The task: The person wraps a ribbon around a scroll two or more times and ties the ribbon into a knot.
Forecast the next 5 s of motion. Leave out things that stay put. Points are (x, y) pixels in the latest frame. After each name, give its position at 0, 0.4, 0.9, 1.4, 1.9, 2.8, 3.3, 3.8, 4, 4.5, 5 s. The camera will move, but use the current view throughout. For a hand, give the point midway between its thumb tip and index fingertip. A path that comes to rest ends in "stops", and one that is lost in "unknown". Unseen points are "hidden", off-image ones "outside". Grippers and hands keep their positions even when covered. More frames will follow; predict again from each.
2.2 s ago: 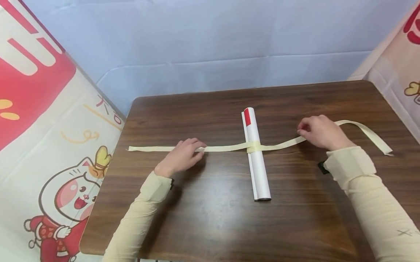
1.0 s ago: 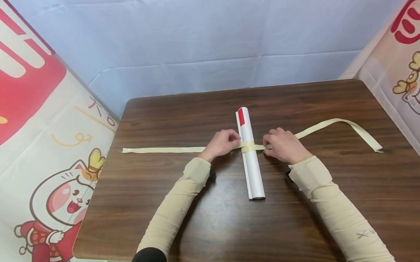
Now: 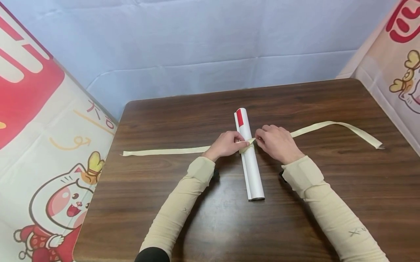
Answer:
left hand: (250, 143) (250, 144) (248, 144) (250, 143) (248, 146) (249, 145) (246, 142) (245, 142) (244, 142) (241, 141) (239, 141)
right hand: (264, 139) (258, 139) (251, 144) (253, 145) (255, 142) (258, 151) (263, 156) (267, 155) (267, 155) (274, 157) (278, 151)

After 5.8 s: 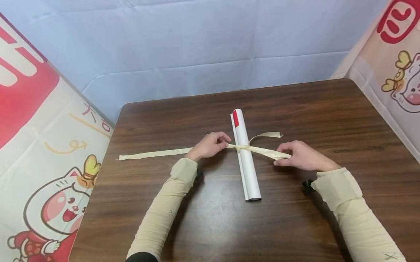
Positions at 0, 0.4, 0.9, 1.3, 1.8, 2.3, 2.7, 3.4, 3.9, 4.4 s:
left hand: (234, 142) (232, 143) (231, 143) (229, 144) (228, 144) (223, 147) (220, 149) (218, 153) (221, 147) (234, 140)
right hand: (280, 161) (291, 160) (309, 152) (327, 144) (337, 132) (344, 123) (335, 128) (336, 143) (325, 146) (282, 142)

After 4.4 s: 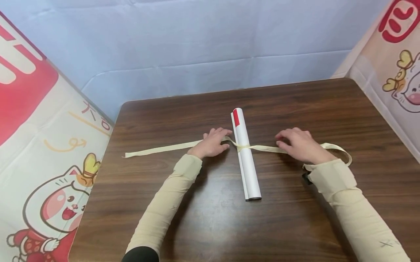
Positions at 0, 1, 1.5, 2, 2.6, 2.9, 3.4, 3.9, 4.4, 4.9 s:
left hand: (235, 140) (225, 162) (235, 153) (238, 157) (232, 154) (234, 162) (246, 151) (246, 148) (247, 145) (242, 146)
right hand: (282, 141) (277, 160) (269, 152) (269, 154) (274, 156) (274, 156) (273, 156) (274, 155) (275, 155) (280, 149)

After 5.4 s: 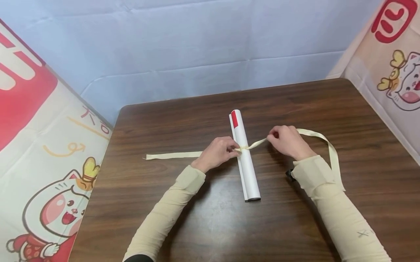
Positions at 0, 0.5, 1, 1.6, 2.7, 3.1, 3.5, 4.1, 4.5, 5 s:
left hand: (243, 151) (242, 148) (241, 147) (241, 145) (241, 142) (242, 143) (242, 142) (242, 139) stops
right hand: (274, 136) (262, 128) (244, 136) (245, 142) (243, 154) (246, 154) (248, 156) (252, 155) (250, 151) (252, 163)

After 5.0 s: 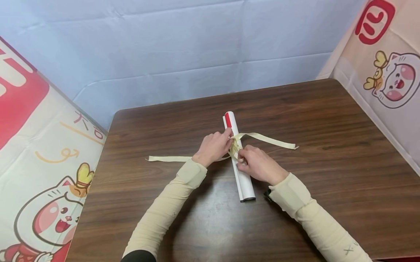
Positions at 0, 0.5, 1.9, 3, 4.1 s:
right hand: (245, 163) (244, 174) (251, 203) (261, 240) (291, 216)

